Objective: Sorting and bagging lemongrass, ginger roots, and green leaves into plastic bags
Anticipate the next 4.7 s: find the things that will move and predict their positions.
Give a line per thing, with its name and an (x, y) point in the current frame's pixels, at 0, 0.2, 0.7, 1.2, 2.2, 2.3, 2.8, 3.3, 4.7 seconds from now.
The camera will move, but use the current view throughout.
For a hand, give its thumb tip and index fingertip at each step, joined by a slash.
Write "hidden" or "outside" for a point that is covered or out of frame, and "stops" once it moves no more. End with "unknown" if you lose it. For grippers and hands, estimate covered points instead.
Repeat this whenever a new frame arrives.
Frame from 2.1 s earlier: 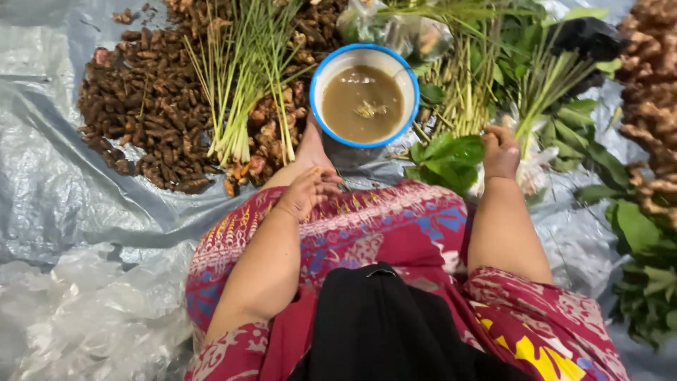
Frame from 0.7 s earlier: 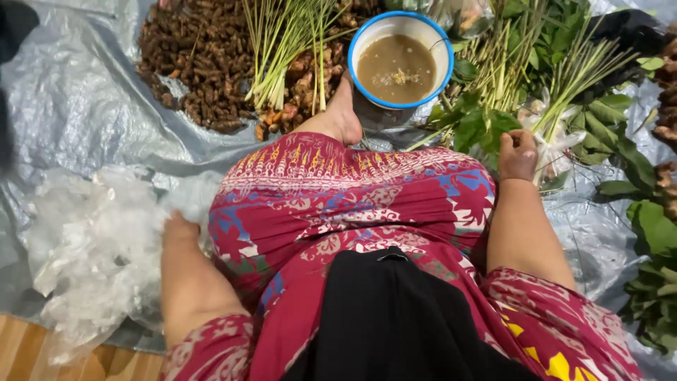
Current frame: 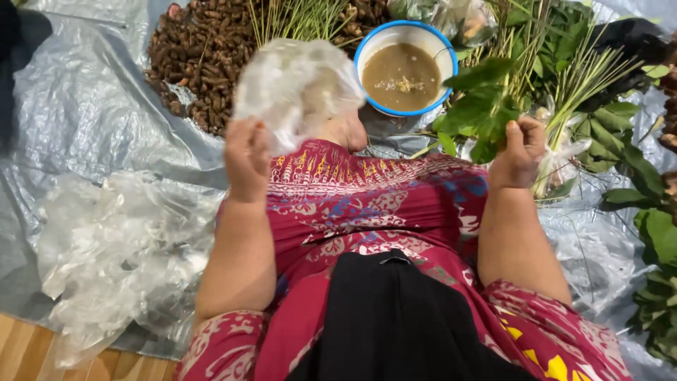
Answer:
clear plastic bag: (296, 90) (339, 117) (302, 152) (296, 145) (363, 145) (354, 144) (345, 160) (349, 187) (364, 163)
bunch of green leaves: (478, 106) (423, 139) (376, 173) (360, 166) (406, 143) (402, 146) (406, 133) (376, 179) (345, 182)
left hand: (263, 131)/(266, 126) (300, 154)/(307, 140) (285, 170)/(279, 162) (278, 176)/(274, 171) (349, 172)/(348, 161) (350, 178)/(349, 159) (358, 194)/(357, 176) (315, 163)/(316, 153) (355, 217)/(360, 192)
right hand: (511, 125)/(512, 124) (468, 136)/(471, 135) (397, 175)/(396, 171) (358, 168)/(363, 153) (431, 124)/(447, 105) (417, 129)/(436, 109) (420, 116)/(441, 98) (392, 200)/(391, 159) (345, 198)/(339, 174)

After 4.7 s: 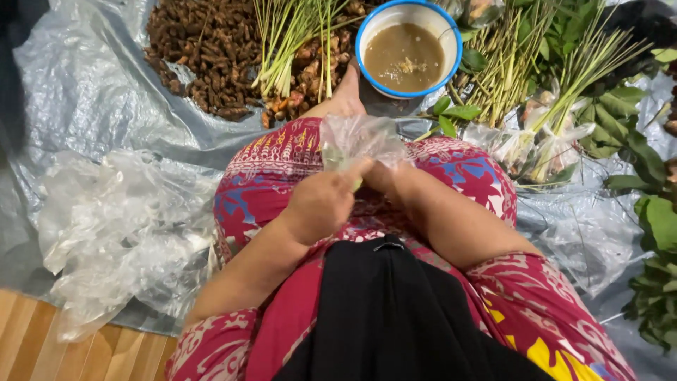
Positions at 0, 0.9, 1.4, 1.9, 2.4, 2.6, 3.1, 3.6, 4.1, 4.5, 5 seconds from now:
clear plastic bag: (362, 143) (343, 150) (228, 57) (211, 59) (212, 44) (230, 56) (229, 50) (224, 59) (205, 56) (189, 45) (202, 25)
bunch of green leaves: (344, 164) (354, 157) (232, 54) (210, 61) (215, 43) (229, 59) (230, 60) (232, 61) (195, 67) (190, 58) (199, 26)
reddish ginger root piece: hidden hidden hidden hidden hidden (327, 54) (309, 20) (238, 43) hidden hidden hidden
left hand: (351, 195)/(356, 170) (295, 146)/(298, 151) (190, 59)/(197, 58) (196, 58)/(206, 72) (203, 56)/(207, 54) (208, 58)/(211, 54) (213, 58)/(217, 57) (208, 55)/(216, 59) (171, 61)/(178, 58) (162, 59)/(161, 50) (180, 50)/(186, 41)
right hand: (342, 180)/(337, 156) (337, 194)/(323, 183) (339, 90)/(346, 87) (322, 71)/(340, 67) (313, 63)/(324, 55) (306, 58)/(317, 50) (309, 3)/(323, 9) (250, 27)/(255, 38) (269, 41)/(262, 37) (347, 46)/(346, 46) (334, 42)/(349, 36)

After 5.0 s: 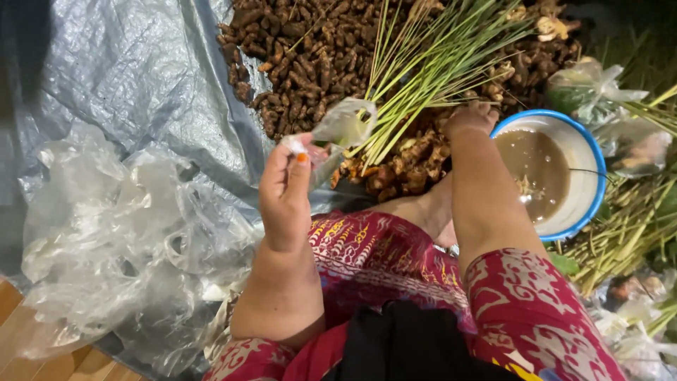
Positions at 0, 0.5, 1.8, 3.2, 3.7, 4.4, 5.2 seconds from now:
clear plastic bag: (341, 130) (374, 148) (368, 164) (372, 166) (347, 182) (318, 126) (316, 127)
bunch of green leaves: (336, 131) (367, 150) hidden hidden hidden hidden hidden
pale ginger root piece: hidden (452, 107) (349, 168) (353, 169) (332, 157) (306, 141) (301, 142)
brown ginger root piece: hidden hidden hidden (430, 120) (352, 169) hidden hidden
left hand: (301, 157)/(309, 139) (330, 163)/(340, 146) (333, 162)/(344, 149) (338, 164)/(350, 151) (334, 160)/(346, 151) (287, 142)/(294, 131) (280, 141)/(283, 130)
right hand: (443, 118)/(461, 115) (443, 116)/(460, 103) (439, 125)/(437, 123) (443, 123)/(447, 122) (367, 176)/(364, 157) (391, 109)/(415, 125) (404, 105)/(408, 109)

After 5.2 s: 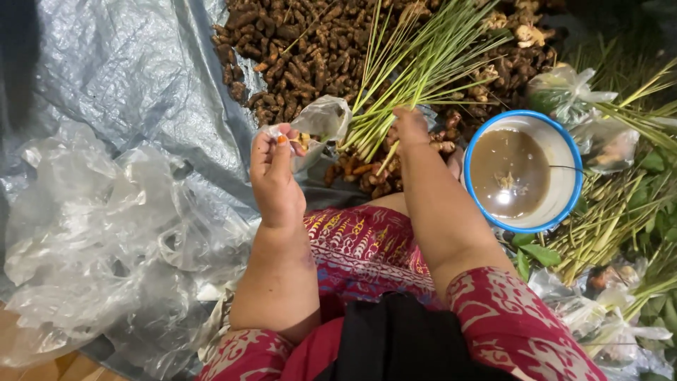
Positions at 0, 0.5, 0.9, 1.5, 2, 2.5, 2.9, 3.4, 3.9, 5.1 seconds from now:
clear plastic bag: (317, 127) (326, 132) (324, 135) (338, 153) (386, 220) (455, 359) (390, 367) (394, 336) outside outside
bunch of lemongrass stalks: (418, 101) (409, 96) (431, 88) (502, 107) (542, 264) (676, 339) (551, 329) (419, 260) (315, 347) (431, 300)
left hand: (282, 139)/(285, 129) (288, 143)/(291, 133) (288, 140)/(291, 129) (299, 147)/(305, 138) (355, 196)/(364, 187) (454, 327)/(469, 300) (390, 345)/(399, 333) outside outside outside/(419, 380)
right hand: (397, 108)/(400, 112) (387, 114)/(389, 128) (424, 115)/(421, 116) (485, 128)/(471, 124) (489, 318)/(482, 305) (542, 339)/(541, 338) (390, 350)/(393, 344) (326, 299)/(340, 280) (390, 371)/(414, 328) (438, 372)/(440, 354)

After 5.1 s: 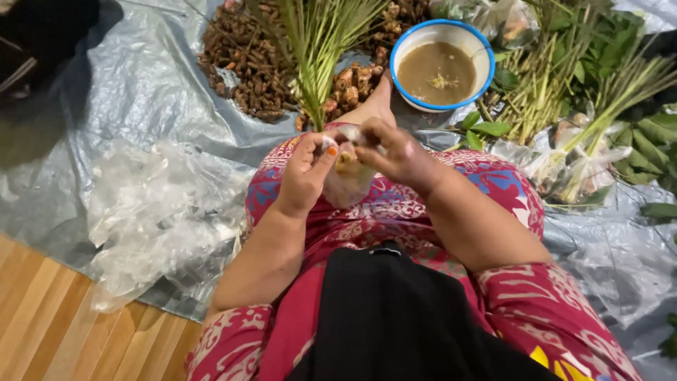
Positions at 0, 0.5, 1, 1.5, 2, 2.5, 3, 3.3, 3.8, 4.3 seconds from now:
clear plastic bag: (347, 175) (376, 204) (374, 206) (371, 203) (363, 203) (369, 209) (379, 204) (376, 205) (386, 193) (389, 180)
bunch of lemongrass stalks: (312, 74) (444, 96) (425, 100) (411, 100) (407, 101) (381, 101) (417, 103) (416, 103) (430, 104) (446, 106)
left hand: (333, 150)/(337, 149) (378, 177)/(384, 166) (376, 187)/(386, 170) (364, 187)/(365, 169) (366, 184)/(354, 181) (370, 192)/(364, 195) (379, 190)/(377, 196) (372, 190)/(368, 198) (359, 199)/(353, 204) (363, 186)/(356, 185)
right hand: (357, 151)/(355, 138) (392, 192)/(394, 184) (374, 187)/(370, 179) (381, 185)/(369, 163) (380, 192)/(378, 186) (370, 191)/(367, 166) (376, 178)/(377, 173) (375, 190)/(375, 182) (403, 152)/(402, 156) (397, 144)/(400, 141)

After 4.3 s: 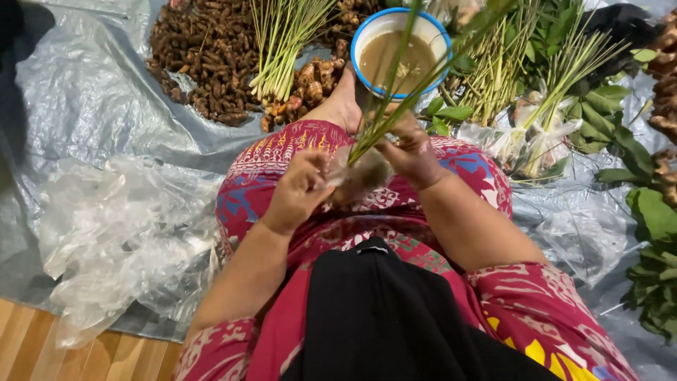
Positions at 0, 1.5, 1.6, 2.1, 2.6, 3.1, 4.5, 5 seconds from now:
clear plastic bag: (360, 175) (407, 40) outside outside outside outside stops
bunch of lemongrass stalks: (407, 95) outside outside outside outside outside outside outside
left hand: (335, 184)/(327, 184) (350, 90)/(349, 70) (343, 102)/(343, 88) (344, 104)/(350, 98) (343, 97)/(348, 92) (350, 96)/(355, 94) (324, 94)/(328, 97) (325, 90)/(329, 94)
right hand: (364, 138)/(367, 134) (411, 18)/(419, 24) outside outside (453, 12)/(459, 18) (435, 79)/(439, 75) outside outside

